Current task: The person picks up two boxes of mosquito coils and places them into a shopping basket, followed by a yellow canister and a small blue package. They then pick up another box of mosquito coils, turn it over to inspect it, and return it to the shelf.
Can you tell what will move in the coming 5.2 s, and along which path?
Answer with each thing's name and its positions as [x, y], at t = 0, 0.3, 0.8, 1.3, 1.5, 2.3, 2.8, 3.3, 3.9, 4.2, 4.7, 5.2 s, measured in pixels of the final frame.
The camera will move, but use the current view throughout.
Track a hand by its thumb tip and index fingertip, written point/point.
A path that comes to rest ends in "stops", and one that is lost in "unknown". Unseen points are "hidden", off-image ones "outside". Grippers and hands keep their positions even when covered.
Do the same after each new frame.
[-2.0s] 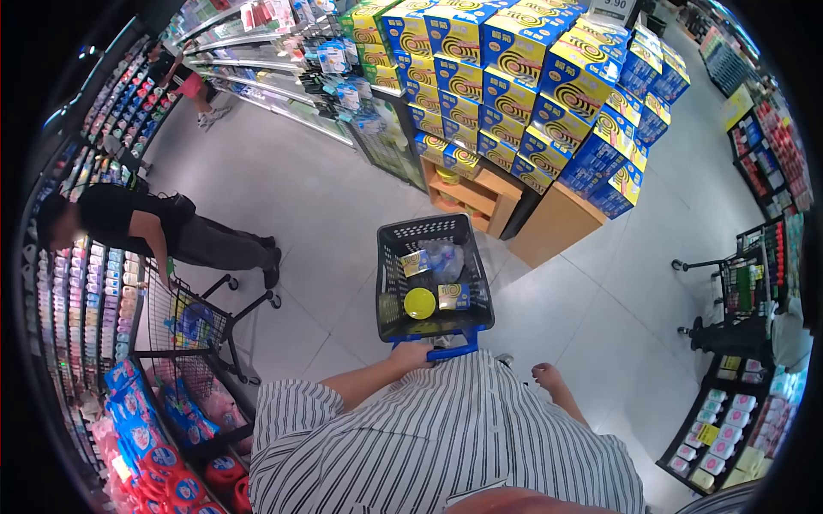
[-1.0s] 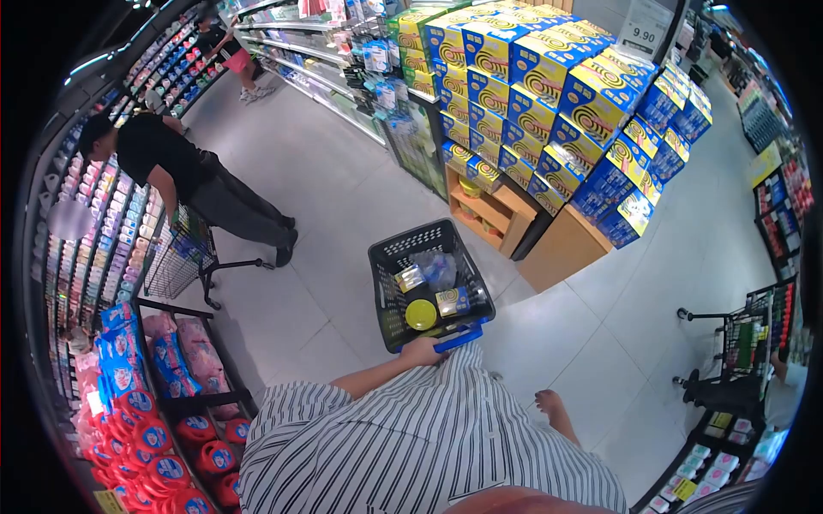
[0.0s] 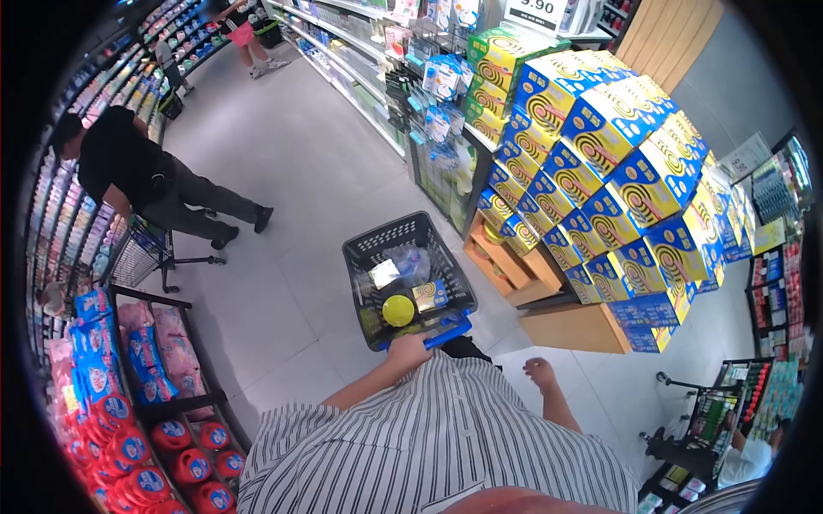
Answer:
black shopping basket with blue handle: [408, 283] [405, 248] [374, 211] [355, 189] [358, 187] stops
left hand: [433, 348]/[425, 344] [418, 318]/[411, 314] [396, 267]/[394, 265] [382, 240]/[380, 238] stops
right hand: [528, 364]/[526, 363] [496, 260]/[497, 263] [459, 113]/[463, 112] [455, 100]/[464, 98] [452, 100]/[460, 98] [451, 90]/[463, 86] [451, 85]/[465, 80] [450, 79]/[455, 80] [446, 78]/[450, 79] [447, 78]/[451, 79] [447, 91]/[455, 89] [437, 88]/[448, 88]

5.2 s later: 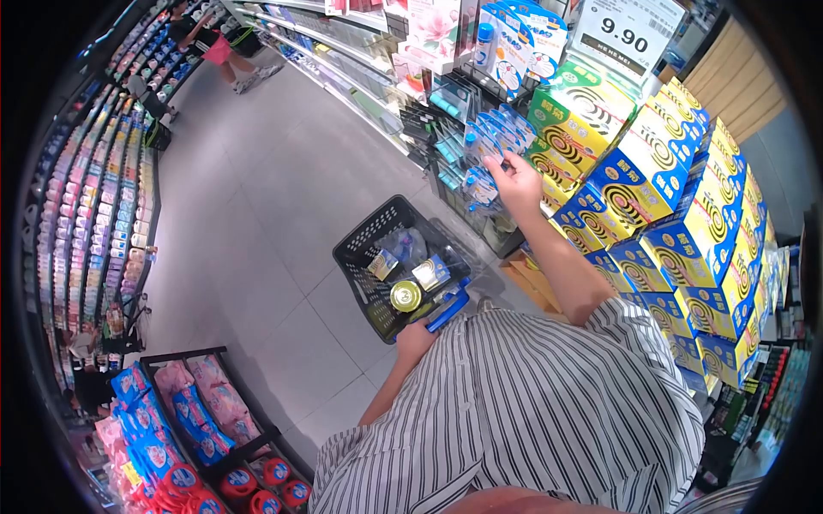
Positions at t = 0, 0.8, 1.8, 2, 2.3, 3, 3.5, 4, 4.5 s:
small blue and white blister package: [486, 146] [464, 157] [499, 126] [499, 95] [490, 141] [499, 128] [486, 124] [497, 76] [510, 76]
right hand: [488, 161]/[499, 155] [477, 158]/[474, 156] [514, 127]/[515, 121] [514, 100]/[515, 93] [508, 143]/[508, 135] [516, 133]/[512, 125] [502, 122]/[498, 116] [511, 76]/[511, 70] [524, 73]/[533, 68]

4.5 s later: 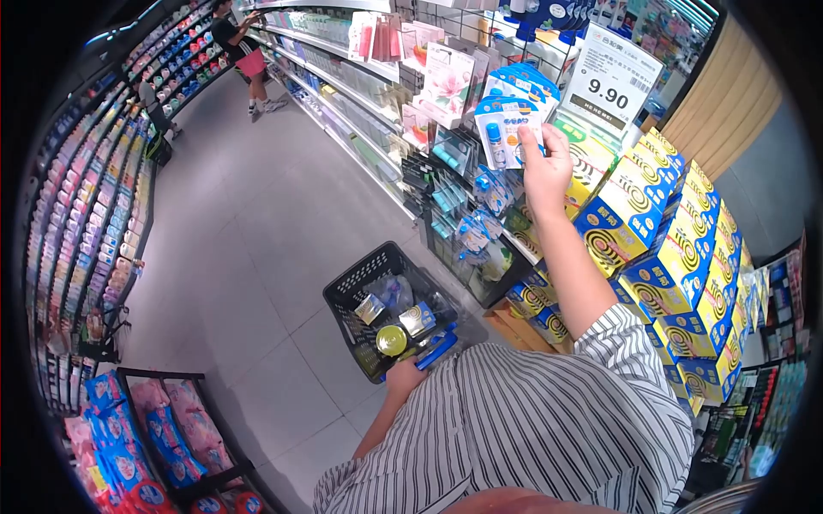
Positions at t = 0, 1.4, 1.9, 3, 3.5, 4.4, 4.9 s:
black shopping basket with blue handle: [390, 312] [387, 314] [388, 314] [405, 324] [412, 336] [418, 353] [426, 357]
small blue and white blister package: [509, 134] [443, 208] [467, 274] [495, 340] [472, 354] [426, 328] hidden
left hand: [426, 369]/[418, 365] [424, 370]/[419, 365] [425, 369]/[419, 366] [427, 396]/[421, 394] [426, 429]/[425, 428] [410, 457]/[412, 455] [416, 444]/[414, 441]
right hand: [521, 131]/[528, 127] [453, 198]/[449, 196] [477, 261]/[469, 260] [501, 334]/[496, 332] [476, 349]/[475, 348] [425, 340]/[425, 339] [432, 430]/[441, 432]

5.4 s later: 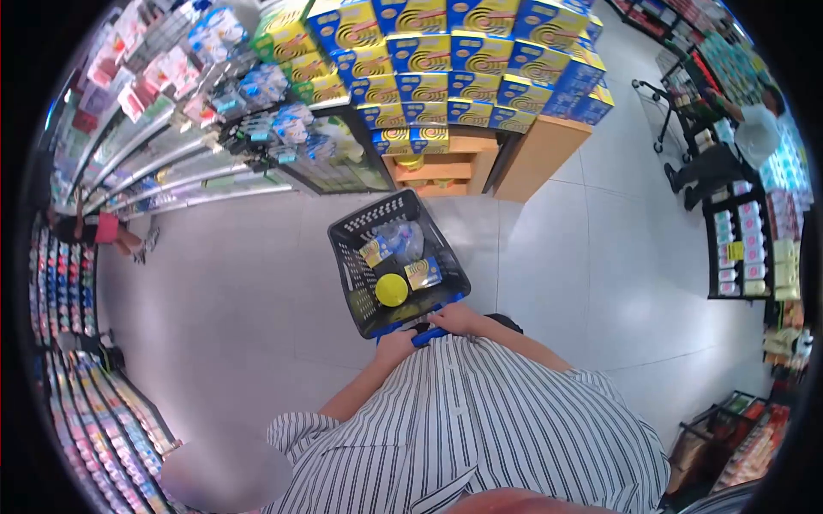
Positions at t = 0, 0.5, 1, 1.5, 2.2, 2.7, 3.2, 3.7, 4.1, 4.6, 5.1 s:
black shopping basket with blue handle: [397, 265] [485, 296] [539, 300] [579, 293] [629, 254] [634, 215] [649, 189] [661, 159] [652, 134] [648, 108] [640, 85]
left hand: [423, 345]/[413, 340] [477, 377]/[472, 370] [495, 371]/[497, 365] [529, 353]/[528, 345] [591, 300]/[586, 293] [610, 261]/[607, 255] [632, 230]/[627, 225] [653, 195]/[648, 192] [656, 170]/[650, 167] [652, 135]/[647, 132] [644, 107]/[641, 104]
right hand: [428, 318]/[438, 326] [493, 356]/[494, 363] [515, 366]/[511, 375] [548, 351]/[541, 359] [611, 302]/[602, 310] [625, 269]/[618, 275] [646, 245]/[646, 244] [669, 204]/[669, 202] [667, 181]/[666, 178] [664, 148]/[661, 144] [668, 122]/[662, 119]

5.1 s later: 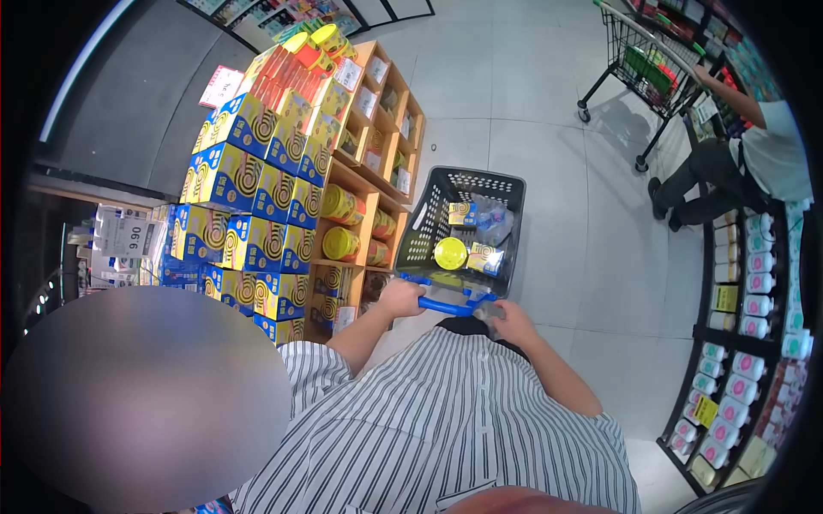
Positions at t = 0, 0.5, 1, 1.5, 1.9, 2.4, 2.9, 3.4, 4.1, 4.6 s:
black shopping basket with blue handle: [462, 235] [468, 179] [467, 152] [465, 155] [466, 178] [478, 172] [484, 178] [482, 176] [473, 166] [473, 166]
left hand: [422, 305]/[415, 301] [440, 224]/[433, 220] [442, 170]/[440, 168] [433, 174]/[426, 157] [466, 199]/[452, 214] [515, 170]/[515, 179] [532, 177]/[532, 179] [536, 163]/[537, 167] [482, 108]/[481, 119] [360, 50]/[362, 58]
right hand: [492, 319]/[496, 304] [601, 300]/[604, 298] [628, 187]/[628, 189] [582, 101]/[582, 102] [563, 80]/[565, 82] [525, 41]/[526, 42] [505, 51]/[515, 51] [486, 42]/[492, 43] [437, 37]/[440, 39] [383, 26]/[385, 31]

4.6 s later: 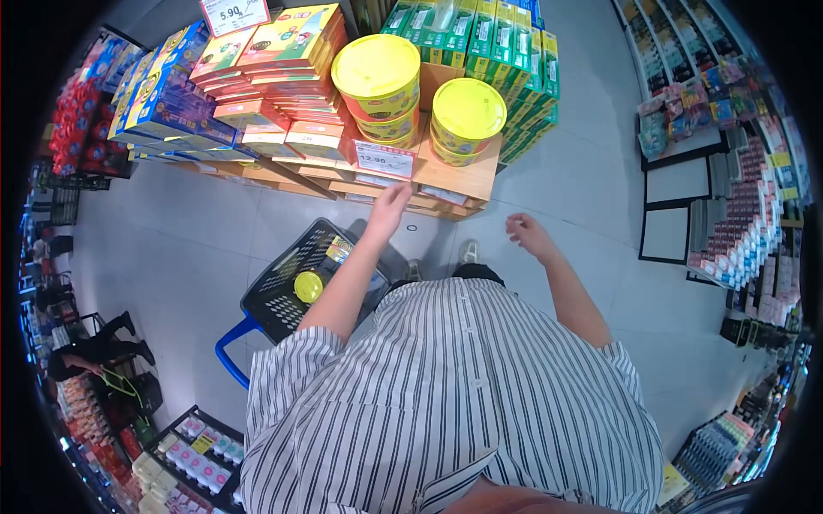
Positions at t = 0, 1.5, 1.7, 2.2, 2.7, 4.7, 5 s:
left hand: [408, 188]/[409, 186] [436, 137]/[419, 136] [377, 153]/[366, 143] [317, 85]/[276, 85] [268, 123]/[240, 121] [285, 124]/[233, 121] [287, 126]/[236, 122]
right hand: [507, 222]/[508, 221] [504, 105]/[484, 114] [523, 168]/[510, 170] [508, 235]/[507, 229] [520, 259]/[526, 260] [513, 273]/[519, 276] [511, 268]/[520, 269]

